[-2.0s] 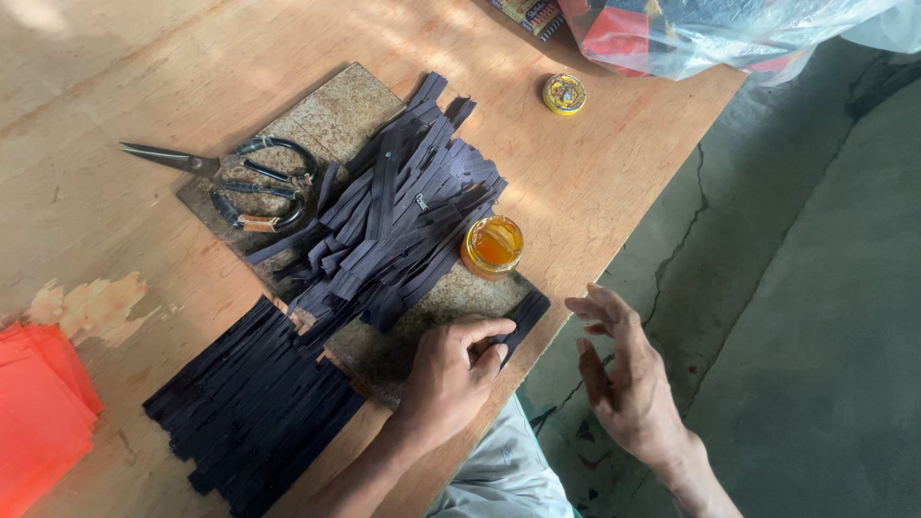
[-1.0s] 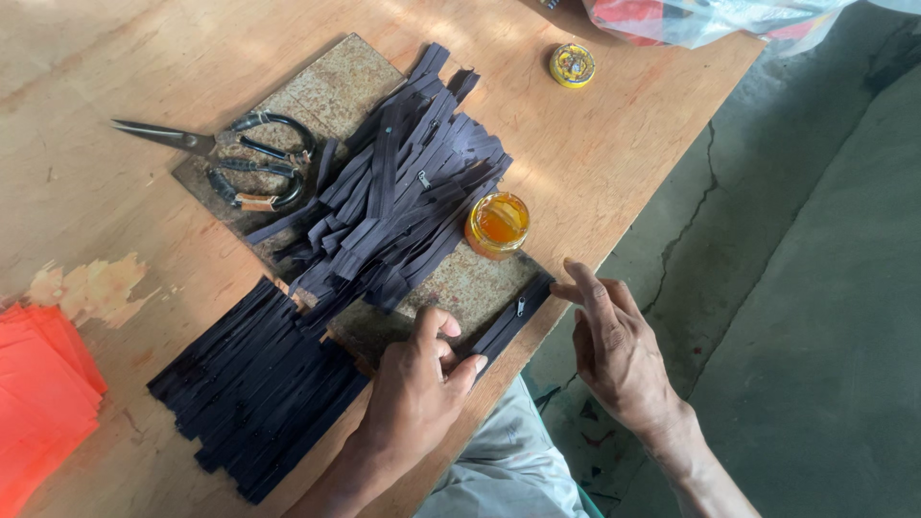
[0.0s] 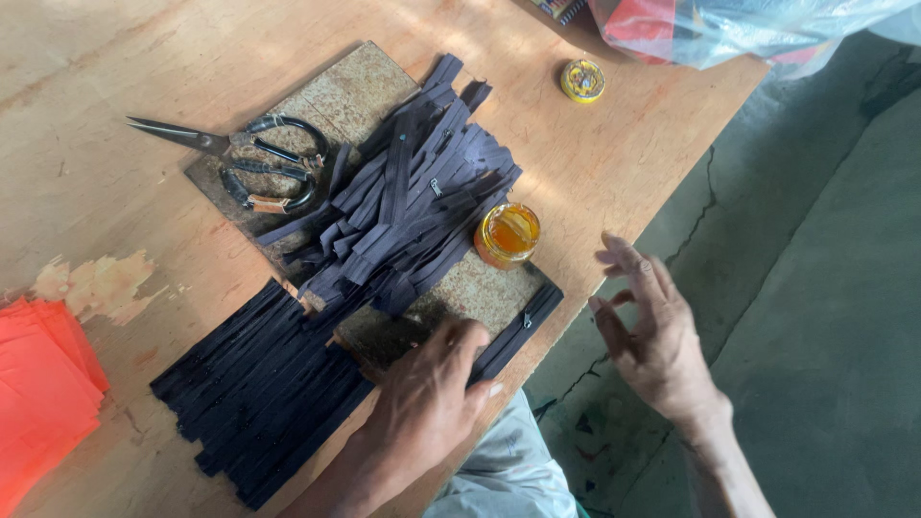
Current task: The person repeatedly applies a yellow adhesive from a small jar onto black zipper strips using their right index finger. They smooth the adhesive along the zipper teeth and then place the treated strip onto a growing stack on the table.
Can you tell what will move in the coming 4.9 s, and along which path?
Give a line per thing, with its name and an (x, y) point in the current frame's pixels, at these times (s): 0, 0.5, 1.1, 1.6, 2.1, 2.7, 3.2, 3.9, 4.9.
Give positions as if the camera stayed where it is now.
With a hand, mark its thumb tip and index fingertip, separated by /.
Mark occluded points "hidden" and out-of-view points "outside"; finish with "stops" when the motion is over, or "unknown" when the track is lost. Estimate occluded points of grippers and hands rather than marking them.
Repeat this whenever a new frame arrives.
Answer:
black zipper strip: (504, 347) (543, 314) (523, 337) (515, 342) stops
left hand: (490, 385)/(481, 337) (538, 331)/(542, 299) (515, 327)/(524, 320) (512, 326)/(510, 322) (512, 326)/(510, 322) (511, 330)/(508, 323) (510, 324)/(507, 320) (503, 315)/(506, 317) (513, 314)/(504, 318)
right hand: (589, 305)/(600, 235) (546, 290)/(503, 234) (553, 282)/(525, 235) (642, 327)/(712, 250) (541, 411)/(563, 300) (534, 411)/(557, 307) (516, 436)/(533, 335) (521, 436)/(525, 361) (584, 369)/(583, 294)

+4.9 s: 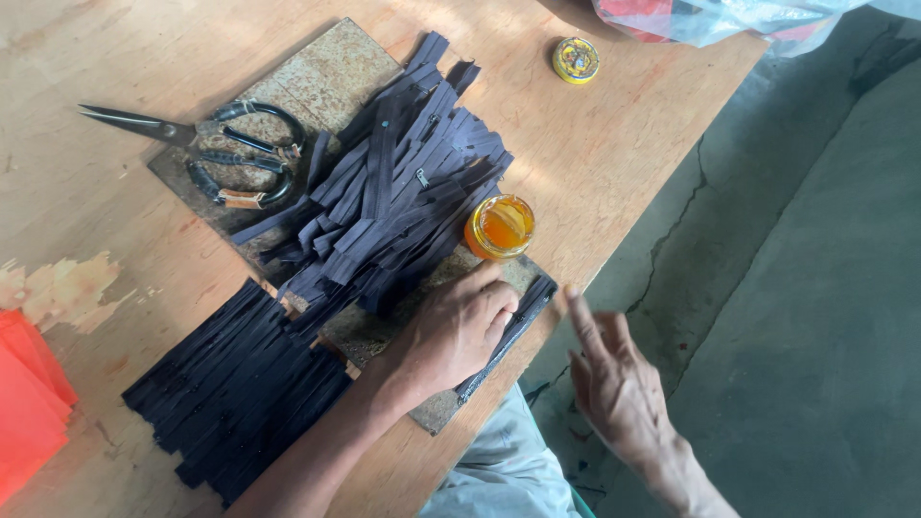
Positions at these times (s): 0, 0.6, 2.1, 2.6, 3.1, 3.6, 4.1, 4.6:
black zipper strip: (507, 338) (507, 337) (497, 317) (503, 339) stops
left hand: (506, 309)/(497, 313) (506, 311)/(500, 313) (441, 341)/(452, 317) (487, 357)/(486, 352) (481, 362)/(483, 354) (486, 371)/(482, 352) (482, 376)/(484, 356) (478, 382)/(484, 356)
right hand: (579, 361)/(577, 285) (585, 392)/(541, 327) (549, 329)/(560, 267) (558, 282)/(581, 232) (552, 285)/(578, 230) (561, 286)/(595, 230) (558, 290)/(593, 235) (558, 282)/(602, 221)

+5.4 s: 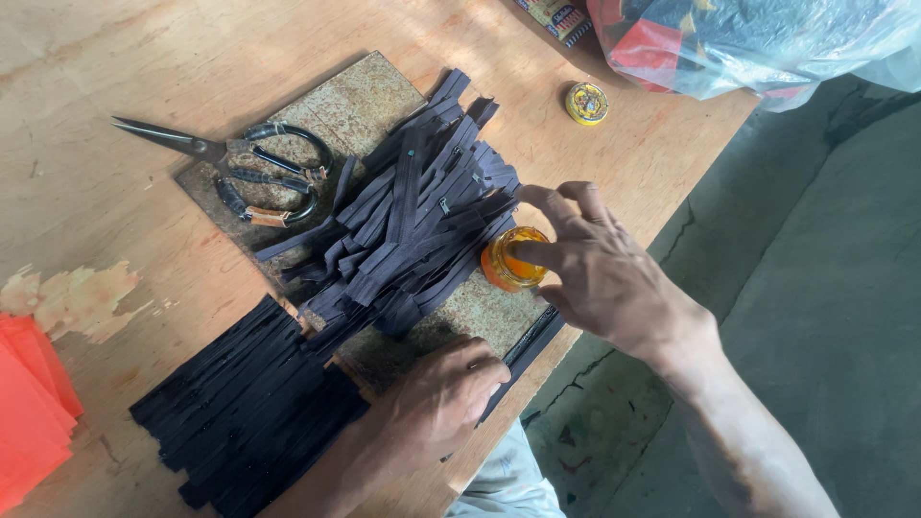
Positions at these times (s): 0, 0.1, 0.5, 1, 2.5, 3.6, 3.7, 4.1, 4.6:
left hand: (482, 399)/(501, 380) (480, 399)/(501, 378) (486, 390)/(503, 376) (482, 385)/(495, 376) stops
right hand: (543, 299)/(501, 250) (542, 300)/(501, 260) (560, 314)/(536, 260) (593, 399)/(622, 307) (512, 472)/(517, 376) (531, 462)/(503, 408) (521, 462)/(494, 412) (509, 474)/(482, 425) (566, 414)/(550, 353)

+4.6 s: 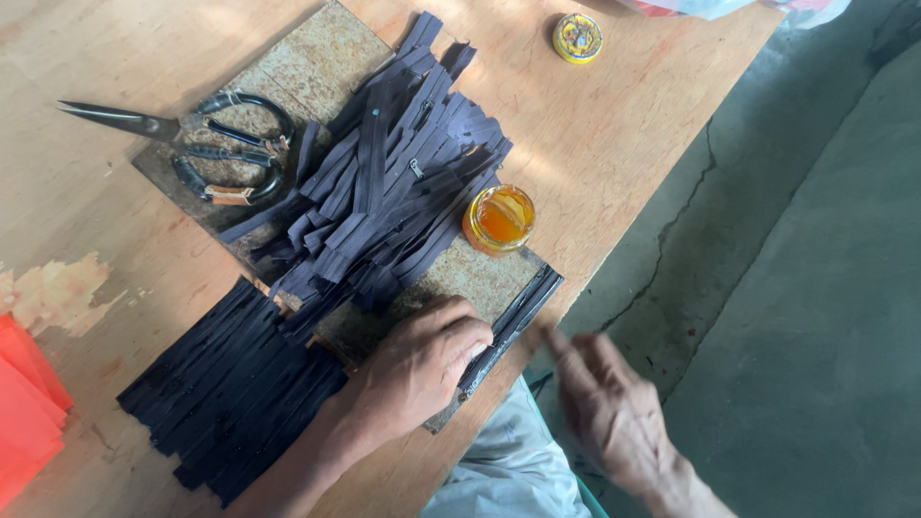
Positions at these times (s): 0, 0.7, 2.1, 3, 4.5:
black zipper strip: (505, 331) (503, 330) (506, 335) (388, 321) (245, 308)
left hand: (474, 351)/(482, 341) (477, 349)/(480, 343) (481, 347)/(483, 341) (321, 369)/(337, 341) (206, 363)/(211, 354)
right hand: (569, 377)/(547, 317) (578, 349)/(562, 294) (563, 294)/(594, 242) (472, 282)/(467, 180) (299, 267)/(251, 195)

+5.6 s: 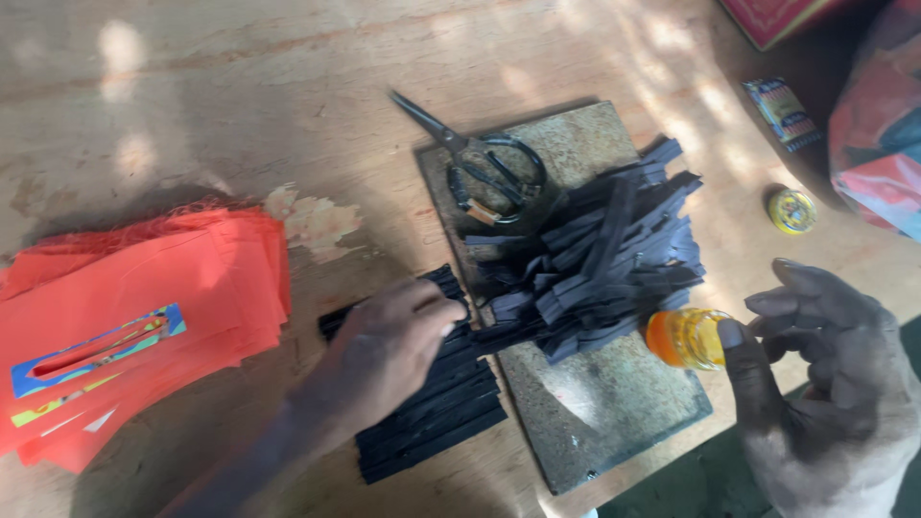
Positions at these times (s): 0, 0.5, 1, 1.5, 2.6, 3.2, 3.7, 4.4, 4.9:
black zipper strip: (612, 227) (619, 223) (572, 244) (589, 272) (659, 418) (655, 422) (641, 440) (626, 442) (624, 441)
left hand: (452, 332)/(457, 319) (613, 259)/(597, 233) (566, 231)/(578, 230) (575, 234)/(587, 216) (649, 422)/(660, 408) (643, 429)/(651, 406) (597, 433)/(595, 383) (584, 444)/(573, 396) (575, 452)/(567, 410)
right hand: (729, 325)/(793, 268) (764, 410)/(815, 360) (769, 437)/(824, 392) (791, 451)/(846, 403) (725, 483)/(784, 438) (677, 465)/(730, 414) (681, 426)/(731, 385) (666, 420)/(729, 380) (682, 422)/(741, 379)

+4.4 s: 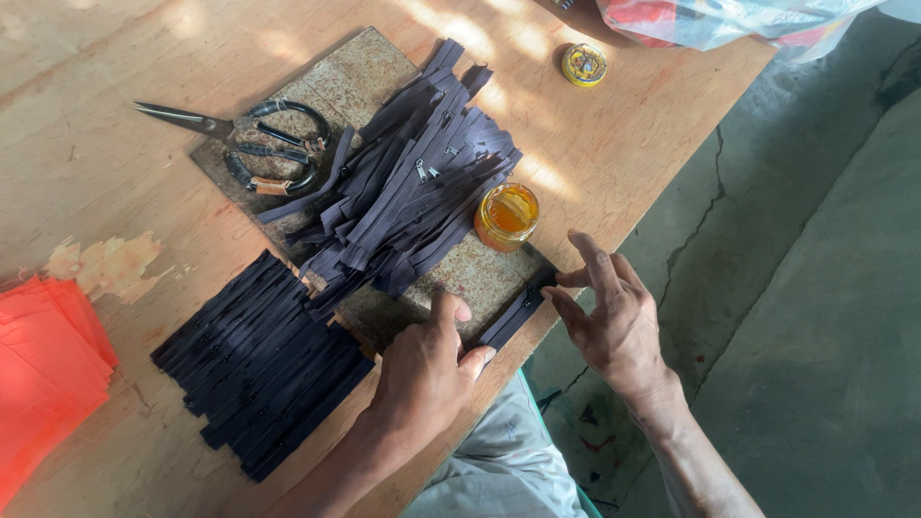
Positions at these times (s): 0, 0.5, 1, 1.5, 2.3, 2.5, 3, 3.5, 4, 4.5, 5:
black zipper strip: (498, 329) (497, 330) (537, 294) (528, 314) (517, 323) stops
left hand: (489, 349)/(461, 312) (486, 360)/(462, 328) (528, 311)/(534, 282) (507, 311)/(542, 279) (520, 304)/(513, 296) (520, 302)/(520, 286) (514, 315)/(530, 287) (513, 303)/(519, 289) (514, 298)/(515, 295) (513, 301)/(519, 291) (515, 297)/(508, 298)
right hand: (548, 295)/(576, 234) (562, 290)/(586, 229) (565, 283)/(556, 209) (532, 261)/(493, 220) (657, 325)/(745, 257) (576, 352)/(596, 260) (544, 385)/(564, 283) (530, 413)/(530, 319) (523, 401)/(555, 292) (508, 438)/(505, 343) (514, 430)/(489, 361)

